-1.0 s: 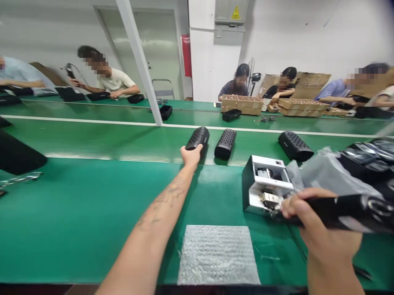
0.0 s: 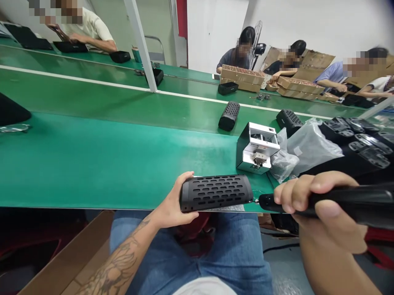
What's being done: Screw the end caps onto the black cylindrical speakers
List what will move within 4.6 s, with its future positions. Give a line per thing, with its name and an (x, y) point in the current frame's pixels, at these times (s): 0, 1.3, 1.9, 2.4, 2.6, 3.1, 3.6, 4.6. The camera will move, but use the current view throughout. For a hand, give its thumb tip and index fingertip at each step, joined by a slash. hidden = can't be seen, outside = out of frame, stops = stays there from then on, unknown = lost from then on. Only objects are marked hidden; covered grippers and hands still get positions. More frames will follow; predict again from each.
black electric screwdriver: (336, 203) (299, 192) (297, 145) (283, 207) (269, 198) (259, 190) (259, 194) (261, 207)
black cylindrical speaker: (216, 193) (205, 193) (205, 191) (194, 198) (185, 202) (174, 203) (173, 200) (177, 203)
left hand: (192, 211)/(192, 174) (196, 212)/(195, 179) (197, 211)/(194, 178) (199, 212)/(195, 177) (200, 213)/(195, 178) stops
right hand: (326, 205)/(319, 193) (272, 199)/(280, 196) (275, 138)/(282, 143) (296, 208)/(296, 192) (249, 201)/(251, 191) (226, 198)/(239, 194) (239, 201)/(245, 195) (271, 212)/(273, 195)

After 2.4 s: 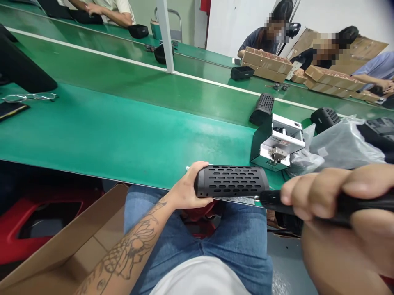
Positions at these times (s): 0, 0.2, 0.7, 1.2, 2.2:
black electric screwdriver: (339, 207) (323, 194) (300, 184) (302, 189) (315, 203)
right hand: (367, 211)/(361, 193) (291, 195)/(293, 184) (256, 188)/(268, 186) (274, 193)/(280, 188) (338, 211)/(334, 192)

